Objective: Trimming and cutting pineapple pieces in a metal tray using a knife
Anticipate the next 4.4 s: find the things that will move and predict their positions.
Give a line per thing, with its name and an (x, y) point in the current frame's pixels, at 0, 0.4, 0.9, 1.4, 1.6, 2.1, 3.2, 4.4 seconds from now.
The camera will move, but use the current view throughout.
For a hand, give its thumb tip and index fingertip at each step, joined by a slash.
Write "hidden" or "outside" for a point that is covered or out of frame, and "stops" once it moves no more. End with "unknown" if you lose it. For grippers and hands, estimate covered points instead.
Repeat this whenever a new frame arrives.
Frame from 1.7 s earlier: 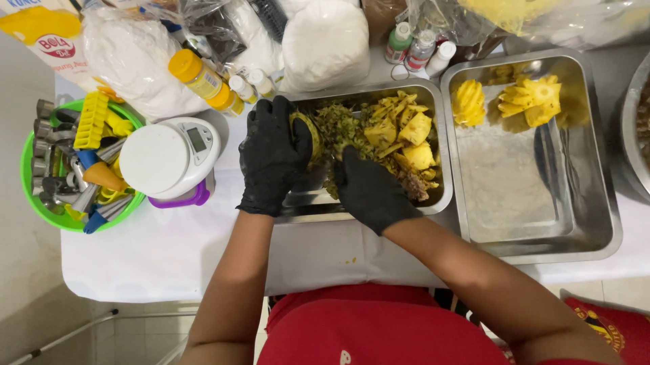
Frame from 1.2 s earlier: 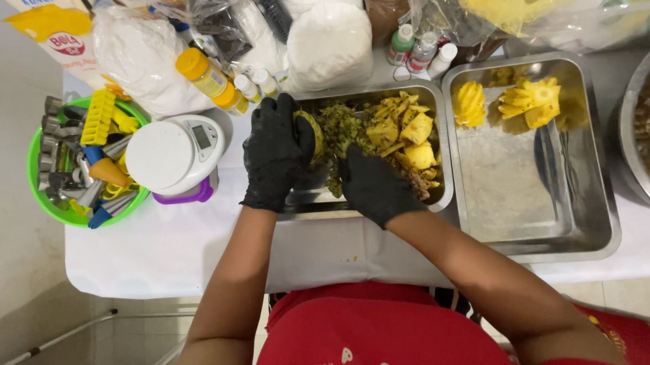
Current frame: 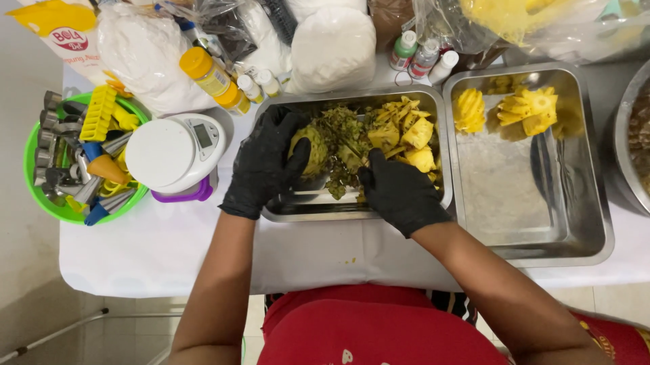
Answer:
partly peeled pineapple: (307, 151) (313, 148) (297, 142) (316, 143) (312, 149) (308, 151) (302, 149) (298, 140)
knife with wooden handle: (357, 157) (358, 132) (379, 137) (406, 142) (385, 147) (350, 146) (355, 144) (321, 147)
left hand: (310, 141)/(306, 111) (318, 138)/(310, 108) (346, 160)/(378, 119) (330, 158)/(300, 102) (333, 172)/(314, 115) (325, 167)/(311, 115) (319, 171)/(305, 108) (320, 161)/(279, 105)
right hand: (359, 181)/(370, 150) (368, 171)/(380, 135) (389, 175)/(398, 137) (424, 183)/(430, 141) (403, 175)/(407, 148) (366, 171)/(374, 147) (370, 181)/(373, 145) (324, 188)/(333, 152)

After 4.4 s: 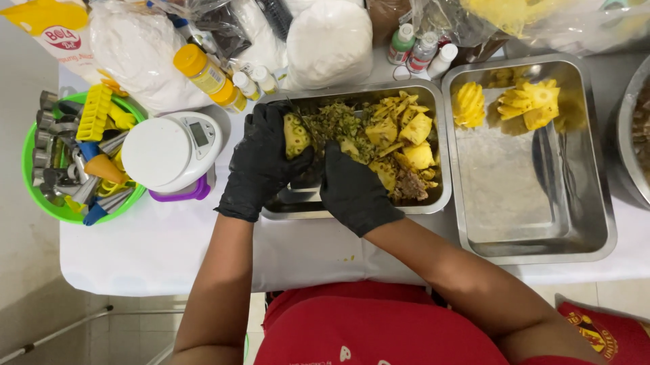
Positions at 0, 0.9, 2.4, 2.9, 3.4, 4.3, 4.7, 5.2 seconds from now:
knife with wooden handle: (319, 145) (324, 158) (322, 148) (327, 150) (321, 145) (324, 151) (327, 158) (325, 158)
left hand: (318, 159)/(276, 103) (320, 160)/(275, 109) (317, 167)/(279, 105) (315, 167)/(276, 106) (319, 171)/(285, 106) (316, 175)/(286, 105) (313, 182)/(294, 116) (315, 174)/(289, 113)
right hand: (323, 186)/(331, 150) (335, 191)/(341, 151) (323, 159)/(330, 143) (335, 187)/(343, 146) (324, 173)/(328, 136) (323, 176)/(333, 159) (332, 182)/(338, 150) (340, 183)/(348, 148)

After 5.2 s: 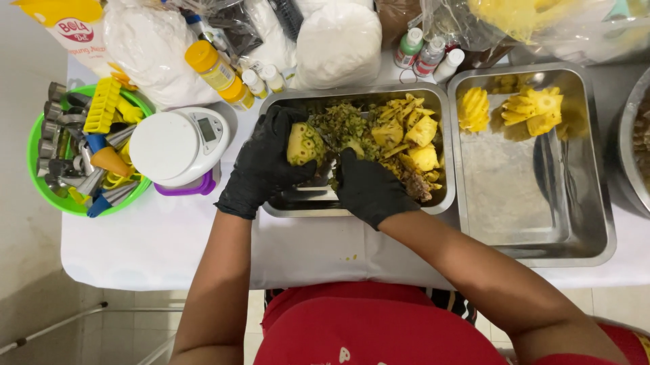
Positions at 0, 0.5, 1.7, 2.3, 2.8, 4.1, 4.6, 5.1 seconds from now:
partly peeled pineapple: (304, 146) (303, 137) (305, 136) (303, 137) (299, 138) (289, 146) stops
knife with wooden handle: (332, 156) (339, 155) (329, 148) (334, 154) (334, 154) (395, 131) (416, 119) (405, 147)
left hand: (323, 171)/(299, 109) (322, 150)/(301, 109) (325, 151)/(303, 107) (329, 157)/(299, 101) (328, 154)/(297, 101) (369, 166)/(380, 119) (372, 163)/(351, 100) (365, 171)/(398, 122)
right hand: (346, 181)/(354, 147) (344, 186)/(352, 150) (334, 179)/(335, 140) (344, 176)/(344, 145) (338, 182)/(350, 153) (414, 157)/(414, 133) (429, 147)/(433, 160) (419, 149)/(433, 177)

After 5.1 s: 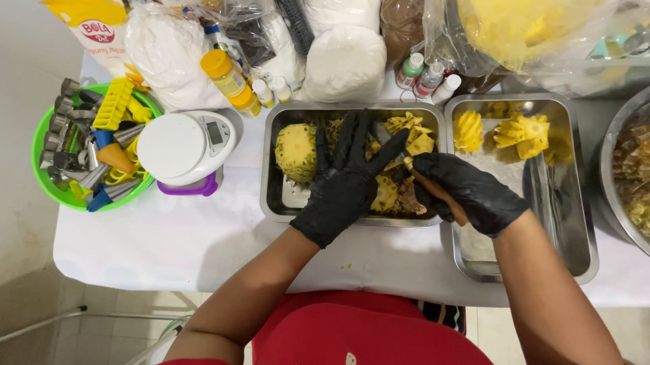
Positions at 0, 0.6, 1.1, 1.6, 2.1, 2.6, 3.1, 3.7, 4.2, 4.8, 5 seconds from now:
partly peeled pineapple: (297, 151) (297, 151) (308, 153) (311, 144) (296, 144) (319, 153) (327, 154) (324, 152) (312, 140) (315, 148) (314, 156)
knife with wooden handle: (404, 158) (417, 148) (410, 143) (382, 147) (376, 151) (372, 129) (372, 126) (360, 128) (341, 134) (337, 144) (336, 151)
left hand: (365, 180)/(400, 134) (365, 148)/(376, 129) (331, 135)/(333, 107) (328, 166)/(306, 114) (313, 139)/(275, 119) (310, 137)/(306, 124) (306, 129)/(319, 133) (298, 156)/(302, 128) (297, 137)/(292, 112) (311, 122)/(305, 101) (312, 122)/(305, 107)
right hand: (417, 161)/(429, 188) (433, 159)/(436, 166) (429, 163)/(420, 156) (402, 171)/(398, 158) (396, 175)/(392, 153) (363, 178)/(373, 137) (344, 161)/(361, 123) (357, 144)/(360, 137) (340, 148)/(339, 140) (349, 178)/(350, 148) (347, 184)/(353, 149)

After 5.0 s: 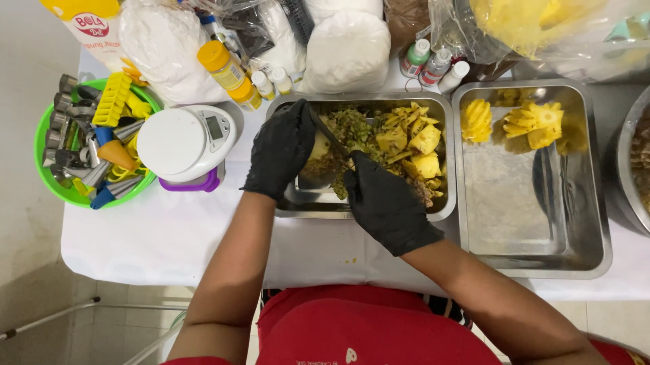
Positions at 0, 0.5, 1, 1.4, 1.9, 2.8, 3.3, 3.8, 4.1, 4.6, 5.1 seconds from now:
knife with wooden handle: (337, 145) (338, 149) (336, 149) (342, 148) (342, 148) (346, 148) (345, 147) (344, 142) (358, 156) (369, 133) (349, 153)
left hand: (312, 115)/(305, 99) (307, 126)/(298, 105) (318, 132)/(299, 104) (312, 125)/(297, 102) (319, 124)/(297, 98) (312, 137)/(301, 105) (311, 128)/(302, 101) (313, 131)/(305, 103) (315, 130)/(306, 103) (327, 114)/(324, 110) (307, 121)/(297, 102)
right hand: (349, 179)/(356, 143) (356, 191)/(356, 156) (345, 190)/(351, 155) (348, 180)/(361, 153) (349, 178)/(361, 152) (347, 160)/(358, 140) (348, 160)/(357, 141) (346, 150)/(355, 144) (371, 194)/(373, 167) (377, 167)/(389, 134) (360, 187)/(371, 157)

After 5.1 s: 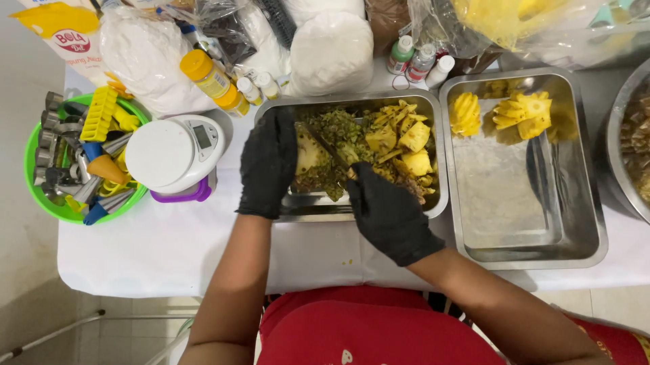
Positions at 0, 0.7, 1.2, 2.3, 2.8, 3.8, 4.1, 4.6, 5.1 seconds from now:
knife with wooden handle: (336, 157) (325, 161) (330, 162) (330, 147) (330, 152) (334, 152) (340, 160) (344, 163) (346, 166)
left hand: (292, 127)/(281, 108) (290, 134)/(282, 114) (301, 134)/(287, 111) (298, 125)/(287, 106) (299, 114)/(282, 103) (298, 117)/(285, 104) (290, 111)/(285, 116) (289, 112)/(284, 112) (287, 107)/(289, 114)
right hand: (349, 190)/(358, 160) (341, 195)/(348, 170) (343, 206)/(349, 169) (339, 185)/(342, 142) (341, 180)/(345, 146) (336, 172)/(344, 147) (348, 181)/(357, 157) (349, 188)/(354, 165) (348, 180)/(357, 152)

